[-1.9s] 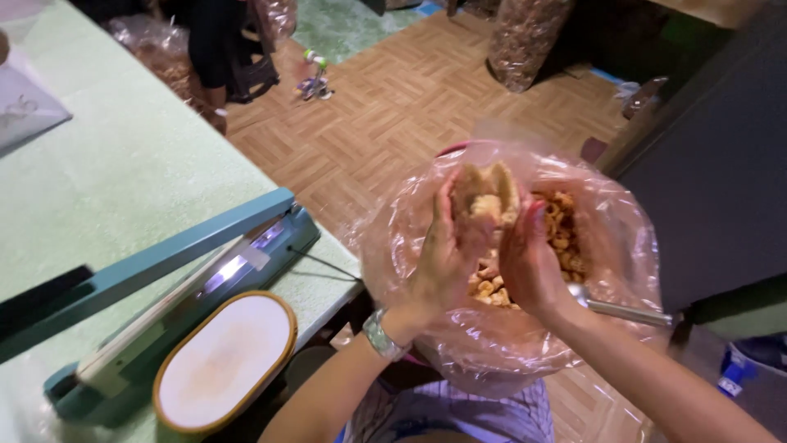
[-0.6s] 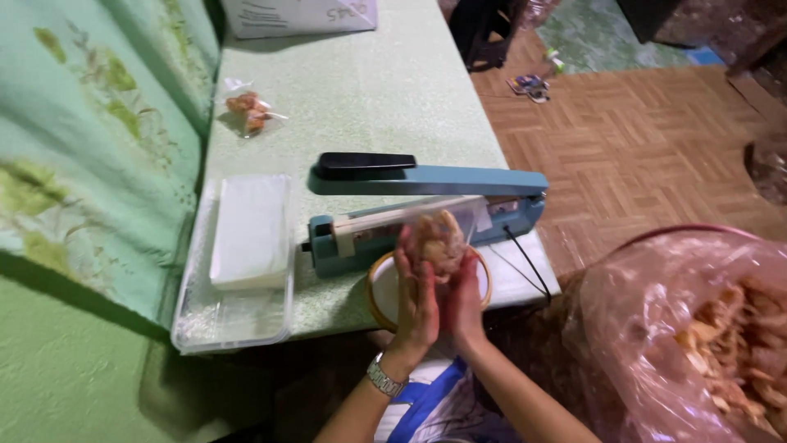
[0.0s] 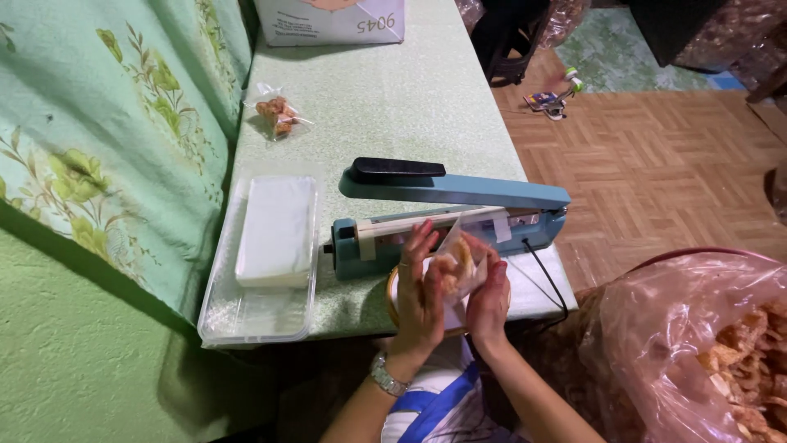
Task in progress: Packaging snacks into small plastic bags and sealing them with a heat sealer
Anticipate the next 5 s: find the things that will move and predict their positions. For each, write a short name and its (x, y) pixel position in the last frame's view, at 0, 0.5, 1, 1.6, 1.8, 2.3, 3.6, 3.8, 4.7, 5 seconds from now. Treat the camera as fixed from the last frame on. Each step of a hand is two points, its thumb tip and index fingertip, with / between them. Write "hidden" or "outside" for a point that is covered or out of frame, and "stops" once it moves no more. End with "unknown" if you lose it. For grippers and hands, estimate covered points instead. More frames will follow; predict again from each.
small clear snack bag: (459, 262) (461, 259) (458, 272) (427, 283) (421, 269) (421, 274) (440, 257) (434, 263) (442, 282) (446, 328)
left hand: (438, 273)/(440, 234) (465, 258)/(463, 243) (458, 254)/(447, 257) (389, 230)/(386, 226) (388, 222)/(382, 218) (392, 225)/(385, 224) (420, 269)/(417, 232) (418, 271)/(418, 231) (440, 268)/(425, 261) (418, 266)/(396, 253)
right hand: (500, 263)/(467, 242) (469, 255)/(470, 241) (480, 260)/(476, 254) (444, 233)/(453, 240) (435, 226)/(441, 231) (441, 225)/(443, 226) (478, 263)/(448, 246) (491, 269)/(455, 241) (482, 270)/(479, 267) (481, 256)/(483, 257)

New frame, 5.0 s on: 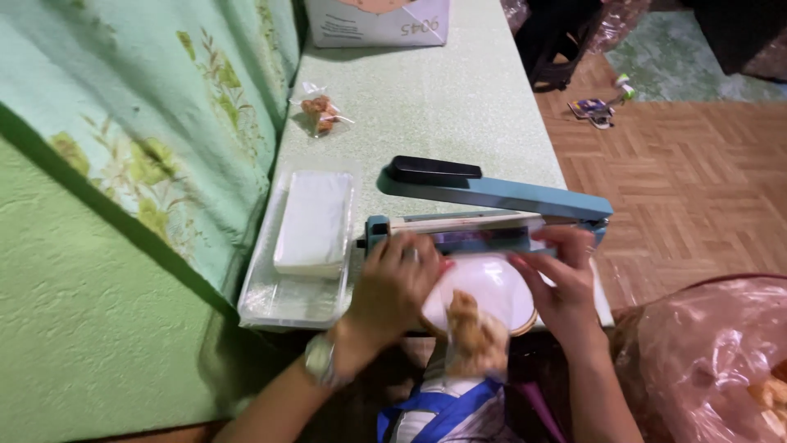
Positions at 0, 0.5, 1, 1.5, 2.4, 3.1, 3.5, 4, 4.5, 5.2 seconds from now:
small clear snack bag: (475, 327) (447, 264) (451, 263) (450, 260) (455, 273) (451, 268) (454, 266) (444, 270) stops
teal heat sealer arm with black handle: (493, 192) (493, 192) (493, 192) (493, 192) (487, 205) stops
left hand: (453, 262)/(431, 249) (420, 220)/(412, 215) (421, 221)/(425, 217) (415, 212)/(432, 211) (428, 195)/(424, 198) (434, 161)/(421, 177) (431, 158)/(422, 180) stops
right hand: (516, 259)/(518, 260) (467, 225)/(471, 228) (470, 221)/(475, 225) (498, 213)/(491, 216) (405, 153)/(425, 131) (473, 274)/(471, 241) (466, 262)/(459, 235) (462, 263)/(451, 246) stops

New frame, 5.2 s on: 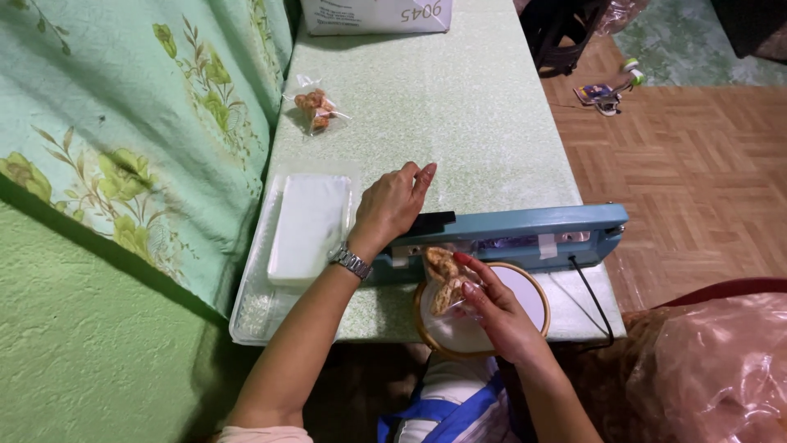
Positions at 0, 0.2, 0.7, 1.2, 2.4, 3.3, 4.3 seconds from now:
small clear snack bag: (448, 278) (448, 276) (447, 274) (447, 274) (463, 287) (413, 99) (413, 99)
teal heat sealer arm with black handle: (494, 223) (493, 224) (492, 224) (499, 216) (504, 200) stops
left hand: (434, 171)/(415, 190) (432, 169)/(416, 190) (432, 163)/(419, 190) (459, 154)/(439, 175) (456, 317)/(456, 282) (308, 278)/(308, 277) (425, 351)/(428, 345)
right hand: (466, 287)/(458, 258) (467, 285)/(459, 257) (468, 284)/(460, 253) (468, 284)/(461, 257) (475, 341)/(480, 298) (426, 265)/(443, 225) (453, 352)/(450, 342)

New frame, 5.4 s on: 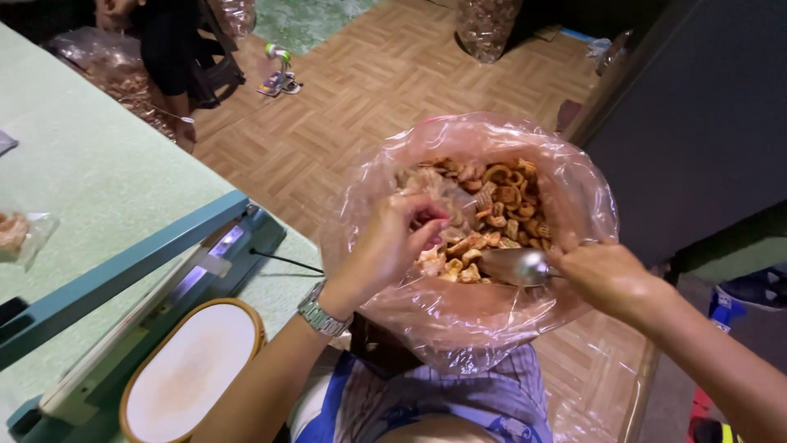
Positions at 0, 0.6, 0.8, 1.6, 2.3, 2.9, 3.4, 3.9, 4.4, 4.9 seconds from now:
small clear snack bag: (433, 203) (422, 194) (416, 200) (416, 198) (451, 193) (468, 210) (473, 205) (474, 210) (433, 221) (435, 216)
metal scoop: (529, 267) (480, 208) (496, 227) (500, 245) (526, 213) (516, 206) (536, 179) (525, 189) (562, 207) (521, 258)
left hand: (444, 224)/(446, 225) (417, 219)/(416, 213) (410, 223)/(414, 211) (412, 213)/(419, 206) (453, 198)/(457, 208) (456, 207)/(462, 208) (457, 193)/(460, 191) (460, 196)/(472, 187) (450, 166)/(449, 173) (439, 163)/(441, 161)
right hand: (558, 279)/(556, 265) (519, 215)/(500, 202) (537, 220)/(516, 214) (533, 252)/(514, 242) (568, 230)/(557, 206) (563, 213)/(533, 190) (585, 180)/(545, 162) (585, 195)/(566, 189) (629, 211)/(597, 197) (561, 278)/(533, 266)

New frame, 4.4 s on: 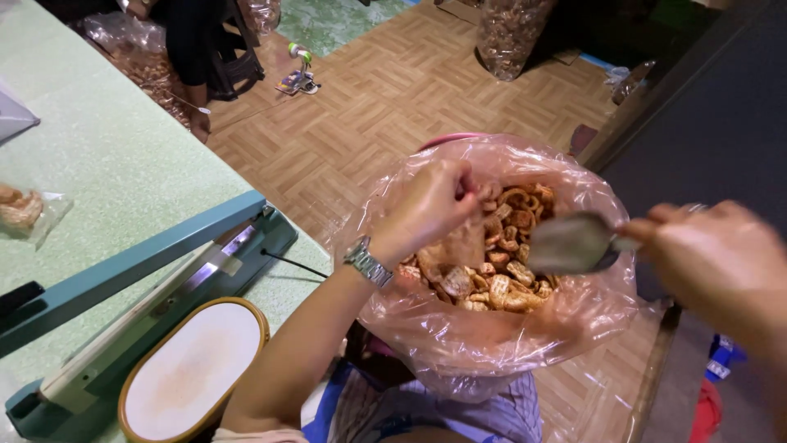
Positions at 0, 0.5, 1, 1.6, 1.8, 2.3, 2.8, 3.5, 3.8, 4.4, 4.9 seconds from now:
small clear snack bag: (455, 246) (458, 242) (473, 225) (444, 223) (453, 228) (374, 270) (216, 323) (172, 339) (150, 355) (143, 359) (138, 356)
metal scoop: (582, 244) (535, 289) (538, 307) (538, 307) (538, 307) (538, 307) (538, 307) hidden hidden hidden hidden
left hand: (477, 194)/(476, 201) (466, 190)/(469, 188) (478, 190)/(468, 146) (432, 289)/(457, 186) (439, 299)/(438, 187) (316, 350)/(334, 243) (217, 394)/(142, 325) (132, 387)/(116, 348) (99, 407)/(98, 354) (114, 396)/(95, 358) (112, 400)/(86, 355)
right hand: (652, 255)/(619, 237) (576, 314)/(547, 299) (513, 220)/(510, 209) (480, 314)/(502, 155) (442, 306)/(499, 209) (358, 336)/(426, 258) (233, 365)/(263, 282) (231, 307)/(193, 308) (198, 316)/(160, 326) (191, 322)/(161, 327) (185, 316)/(151, 331)

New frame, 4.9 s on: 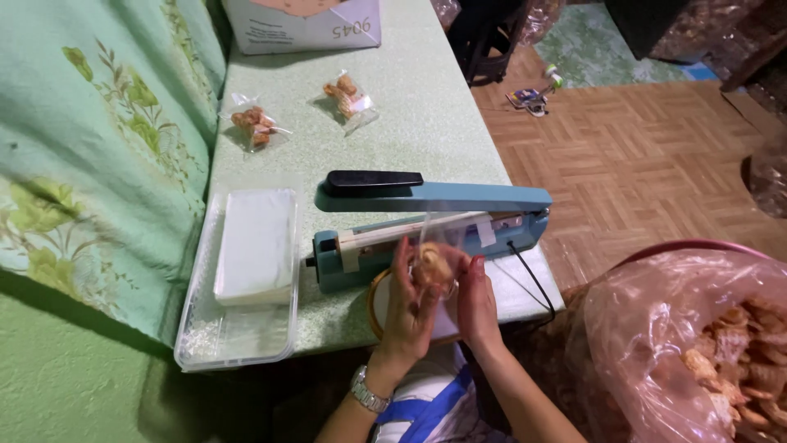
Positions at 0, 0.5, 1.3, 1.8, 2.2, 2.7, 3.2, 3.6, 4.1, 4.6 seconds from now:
small clear snack bag: (435, 261) (429, 261) (434, 313) (413, 305) (407, 273) (401, 265) (404, 265) (402, 262) (412, 267) (408, 269)
teal heat sealer arm with black handle: (433, 194) (433, 194) (433, 194) (433, 194) (433, 194) (433, 194) (433, 194) (433, 194) (438, 204) (438, 214)
left hand: (434, 286)/(404, 236) (408, 271)/(404, 234) (418, 285)/(408, 287) (378, 247)/(368, 247) (379, 227)/(372, 226) (381, 225)/(369, 232) (369, 230)/(392, 219) (381, 225)/(400, 223) (367, 219)/(377, 216) (375, 203)/(380, 208)
right hand: (480, 255)/(435, 246) (461, 257)/(438, 239) (489, 281)/(483, 275) (430, 247)/(436, 249) (426, 229)/(431, 231) (425, 227)/(425, 227) (440, 233)/(436, 235) (444, 238)/(442, 236) (369, 142)/(377, 110) (344, 183)/(355, 150)

